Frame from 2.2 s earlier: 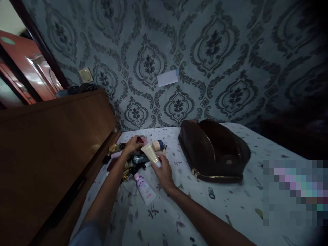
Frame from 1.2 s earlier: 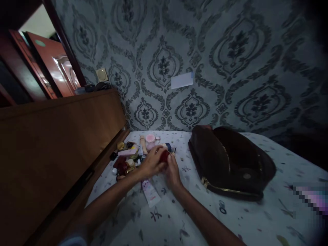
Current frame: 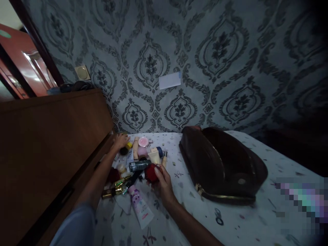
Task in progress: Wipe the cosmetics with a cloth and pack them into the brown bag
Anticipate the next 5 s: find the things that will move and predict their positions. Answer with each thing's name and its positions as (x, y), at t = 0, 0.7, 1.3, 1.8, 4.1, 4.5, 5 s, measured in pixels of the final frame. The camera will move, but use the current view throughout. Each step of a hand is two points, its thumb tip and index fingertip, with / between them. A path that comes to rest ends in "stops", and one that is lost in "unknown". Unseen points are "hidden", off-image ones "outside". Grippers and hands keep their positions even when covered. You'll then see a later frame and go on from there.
red jar with metallic lid: (151, 173) (151, 173) (153, 191) (156, 202) hidden (173, 212) (172, 213)
small white cloth: hidden hidden hidden hidden (185, 219) (171, 200) (163, 204)
left hand: (131, 139)/(130, 136) (151, 143)/(150, 139) (110, 180)/(115, 178) (106, 199)/(109, 189) (175, 220)/(176, 203) (174, 198)/(174, 200) (161, 199)/(169, 201)
right hand: (154, 167)/(152, 168) (154, 168)/(152, 168) (147, 201)/(148, 176) (154, 211)/(154, 185) (167, 228)/(169, 215) (166, 228)/(166, 203) (167, 231)/(168, 204)

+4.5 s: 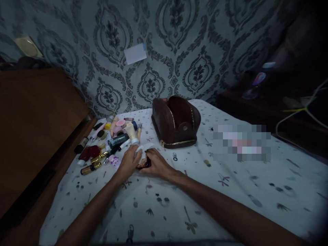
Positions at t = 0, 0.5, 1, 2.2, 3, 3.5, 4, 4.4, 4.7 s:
red jar with metallic lid: (144, 161) (143, 162) (146, 159) (145, 154) (147, 153) (146, 158) (141, 163) (138, 162) (139, 159)
small white cloth: (140, 152) (135, 157) (138, 158) (138, 158) (140, 155) (140, 159) (133, 155) (129, 158) (130, 154)
left hand: (142, 150)/(143, 153) (133, 155)/(140, 155) (148, 164)/(143, 152) (144, 159)/(137, 159) (141, 159)/(142, 159) (143, 160)/(144, 159) (134, 150)/(133, 156) (130, 150)/(133, 150) (132, 150)/(135, 148)
right hand: (139, 172)/(139, 157) (139, 173)/(140, 158) (141, 166)/(143, 158) (144, 163)/(148, 155) (144, 160)/(145, 151) (143, 164)/(139, 151) (143, 168)/(134, 154) (143, 168)/(134, 154) (142, 167)/(136, 152)

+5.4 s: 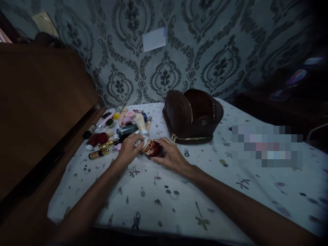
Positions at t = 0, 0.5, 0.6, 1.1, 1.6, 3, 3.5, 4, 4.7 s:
red jar with metallic lid: (152, 148) (155, 147) (156, 146) (154, 144) (147, 153) (153, 145) stops
small white cloth: (142, 143) (147, 144) (148, 145) (141, 145) (136, 145) (139, 146) (142, 146) stops
left hand: (143, 142)/(145, 142) (148, 145)/(149, 146) (149, 147)/(150, 147) (143, 146)/(143, 143) (143, 142)/(145, 144) (142, 140)/(145, 143) (156, 153)/(152, 134) (154, 152)/(154, 139) (153, 152)/(153, 138)
right hand: (151, 157)/(150, 142) (151, 155)/(152, 141) (151, 153)/(153, 141) (152, 151)/(153, 141) (150, 162)/(144, 146) (155, 148)/(156, 140) (155, 148)/(154, 138) (155, 149)/(154, 137) (154, 149)/(152, 140)

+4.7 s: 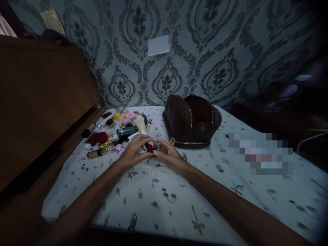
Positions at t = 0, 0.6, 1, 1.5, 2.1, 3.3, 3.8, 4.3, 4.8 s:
red jar with metallic lid: (152, 148) (153, 149) (155, 148) (157, 148) (156, 151) (158, 149) (158, 148) (158, 150) (162, 148)
small white cloth: (142, 148) (145, 149) (147, 149) (150, 150) stops
left hand: (153, 154)/(154, 140) (153, 152)/(153, 146) (154, 154)/(156, 144) (153, 150)/(156, 147) (152, 149)/(156, 147) (152, 150)/(157, 148) (152, 149)/(156, 148) (154, 151)/(157, 151) (157, 155)/(161, 156)
right hand: (154, 151)/(152, 142) (153, 149)/(155, 140) (155, 157)/(155, 143) (156, 154)/(158, 143) (156, 157)/(157, 147) (157, 151)/(161, 147) (157, 156)/(158, 143) (158, 150)/(163, 148) (162, 141)/(164, 149)

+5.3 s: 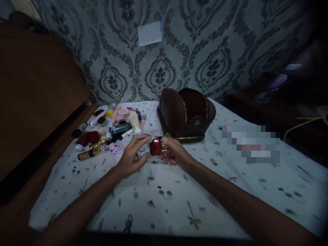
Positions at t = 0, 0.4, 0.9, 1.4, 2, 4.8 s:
red jar with metallic lid: (157, 146) (157, 141) (153, 145) (152, 147) (218, 86) hidden
left hand: (147, 152)/(153, 139) (144, 150)/(151, 143) (145, 144)/(143, 143) (145, 142)/(143, 143) (198, 132)/(193, 115) (192, 141)/(193, 127)
right hand: (160, 138)/(158, 145) (161, 135)/(161, 142) (157, 144)/(154, 139) (157, 156)/(153, 138) (222, 84)/(216, 76) unknown

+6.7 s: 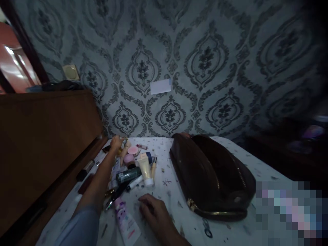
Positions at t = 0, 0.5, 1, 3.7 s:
small white cloth: outside outside outside (87, 203)
right hand: (141, 204)/(137, 204) (143, 205)/(138, 206) (144, 199)/(141, 190) (158, 226)/(158, 200)

